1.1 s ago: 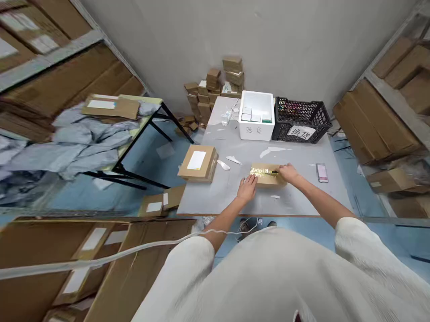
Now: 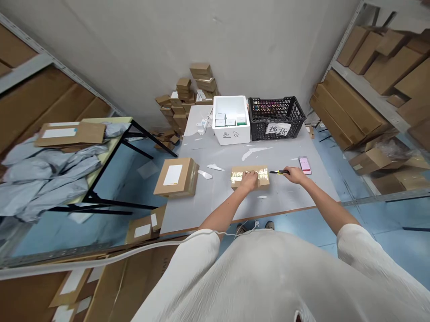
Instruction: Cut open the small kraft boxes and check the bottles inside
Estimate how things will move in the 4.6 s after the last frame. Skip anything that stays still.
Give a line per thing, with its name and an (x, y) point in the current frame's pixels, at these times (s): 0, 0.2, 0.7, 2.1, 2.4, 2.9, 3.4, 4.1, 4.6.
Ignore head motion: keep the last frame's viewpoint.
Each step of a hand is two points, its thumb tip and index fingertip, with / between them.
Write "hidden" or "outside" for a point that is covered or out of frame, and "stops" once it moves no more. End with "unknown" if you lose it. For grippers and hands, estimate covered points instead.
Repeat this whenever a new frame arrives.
black and yellow utility knife: (280, 172) (278, 171) (273, 173) (277, 179) (276, 179) (283, 171) (274, 169) (260, 168) (260, 174)
left hand: (258, 185)/(258, 177) (256, 187)/(257, 178) (257, 187)/(258, 178) (255, 176)/(257, 167) (256, 176)/(257, 167) (255, 175)/(257, 167) (256, 180)/(254, 169) (244, 184)/(244, 181) (244, 179)/(244, 174)
right hand: (285, 173)/(284, 173) (282, 172)/(281, 172) (276, 175)/(277, 176) (279, 181)/(275, 177) (279, 182)/(275, 177) (283, 177)/(280, 172) (275, 173)/(274, 169) (261, 171)/(261, 170) (261, 178)/(262, 178)

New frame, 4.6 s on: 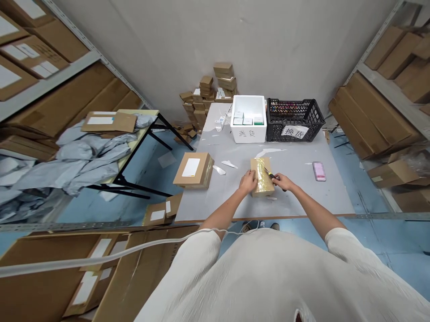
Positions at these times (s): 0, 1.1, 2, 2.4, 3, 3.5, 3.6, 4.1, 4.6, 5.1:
black and yellow utility knife: (271, 175) (280, 174) (285, 178) (283, 181) (287, 179) (284, 182) (284, 181) (284, 180) (287, 174) (280, 176)
left hand: (255, 178)/(256, 173) (257, 191)/(267, 176) (266, 189)/(269, 180) (265, 188)/(270, 179) (264, 175)/(266, 169) (263, 178)/(267, 168) (263, 178)/(267, 167) (263, 179)/(268, 170) (263, 180)/(267, 170) (254, 189)/(251, 176)
right hand: (272, 179)/(274, 179) (278, 173)/(278, 175) (288, 179)/(286, 180) (284, 181)/(285, 184) (289, 180)/(286, 180) (286, 185)/(282, 180) (286, 185)/(282, 180) (284, 184)/(281, 177) (289, 179)/(288, 172) (279, 180)/(278, 177)

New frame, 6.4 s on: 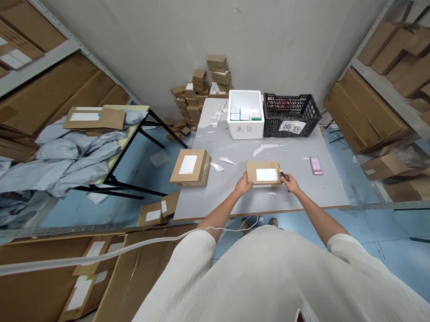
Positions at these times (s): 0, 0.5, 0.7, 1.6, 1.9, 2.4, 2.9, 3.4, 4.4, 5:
small taped kraft box: (264, 174) (265, 177) (265, 183) (265, 174) (266, 173) (266, 174) (267, 173) (264, 174) (262, 175) (261, 177)
black and yellow utility knife: (282, 174) (283, 170) (283, 168) (266, 173) (264, 171) (262, 170) (269, 170) (282, 169) (291, 173) (287, 174)
left hand: (252, 182)/(248, 171) (251, 182)/(247, 170) (249, 177)/(245, 172) (252, 178)/(249, 167) (253, 177)/(250, 167) (254, 178)/(251, 167) (252, 178)/(255, 167) (251, 178)/(253, 167) (267, 186)/(270, 176) (266, 187)/(268, 177)
right hand: (281, 177)/(282, 176) (282, 174)/(284, 174) (282, 171)/(284, 172) (267, 175)/(264, 174) (264, 173)/(262, 173) (264, 172)/(264, 174) (269, 173)/(270, 175) (282, 172)/(284, 174) (294, 176)/(291, 175) (291, 176)/(289, 177)

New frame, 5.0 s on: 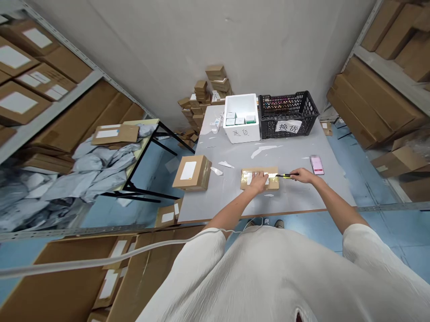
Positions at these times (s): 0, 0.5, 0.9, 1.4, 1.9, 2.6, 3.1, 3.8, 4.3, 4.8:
black and yellow utility knife: (286, 175) (282, 176) (288, 181) (291, 181) (289, 181) (289, 179) (288, 169) (271, 169) (271, 166) (274, 167)
left hand: (265, 189)/(267, 179) (265, 189)/(267, 178) (265, 188)/(267, 177) (266, 177)/(269, 170) (267, 177)/(270, 166) (266, 177)/(270, 167) (268, 182)/(267, 172) (251, 181)/(251, 174) (266, 177)/(257, 166) (254, 187)/(264, 172)
right hand: (290, 177)/(288, 178) (287, 176)/(286, 178) (289, 183)/(292, 187) (291, 182)/(288, 180) (291, 184)/(287, 179) (290, 182)/(287, 177) (290, 173)/(289, 168) (272, 172)/(272, 169) (270, 171)/(271, 169) (272, 168)/(275, 169)

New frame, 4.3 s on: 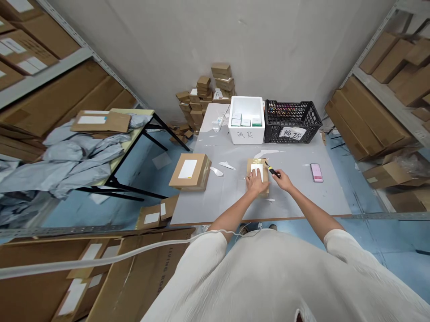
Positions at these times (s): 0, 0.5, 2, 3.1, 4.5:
black and yellow utility knife: (273, 171) (276, 171) (279, 183) (280, 185) (291, 180)
left hand: (268, 181)/(259, 169) (254, 191)/(266, 176) (261, 194)/(264, 183) (262, 182)/(263, 174) (252, 189)/(252, 180)
right hand: (272, 175)/(273, 173) (274, 172)/(276, 174) (281, 184)/(280, 187) (283, 188)/(279, 183) (288, 184)/(290, 183)

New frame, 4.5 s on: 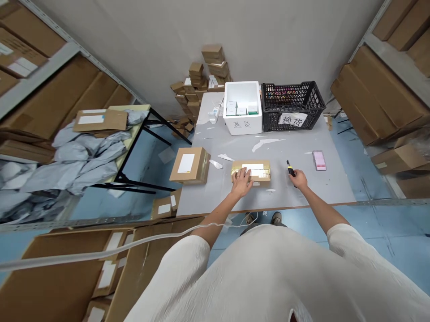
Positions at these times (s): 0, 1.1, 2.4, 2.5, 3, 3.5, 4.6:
black and yellow utility knife: (291, 170) (288, 180) stops
left hand: (252, 180)/(251, 170) (251, 181)/(251, 173) (246, 178)/(241, 162) (246, 177)/(240, 161) (244, 177)/(242, 165) (244, 179)/(244, 174) (244, 188)/(246, 173)
right hand: (289, 174)/(291, 172) (273, 171)/(274, 164) (272, 176)/(275, 163) (272, 175)/(274, 162) (270, 167)/(271, 157) (269, 161)/(268, 162) (263, 173)/(267, 160)

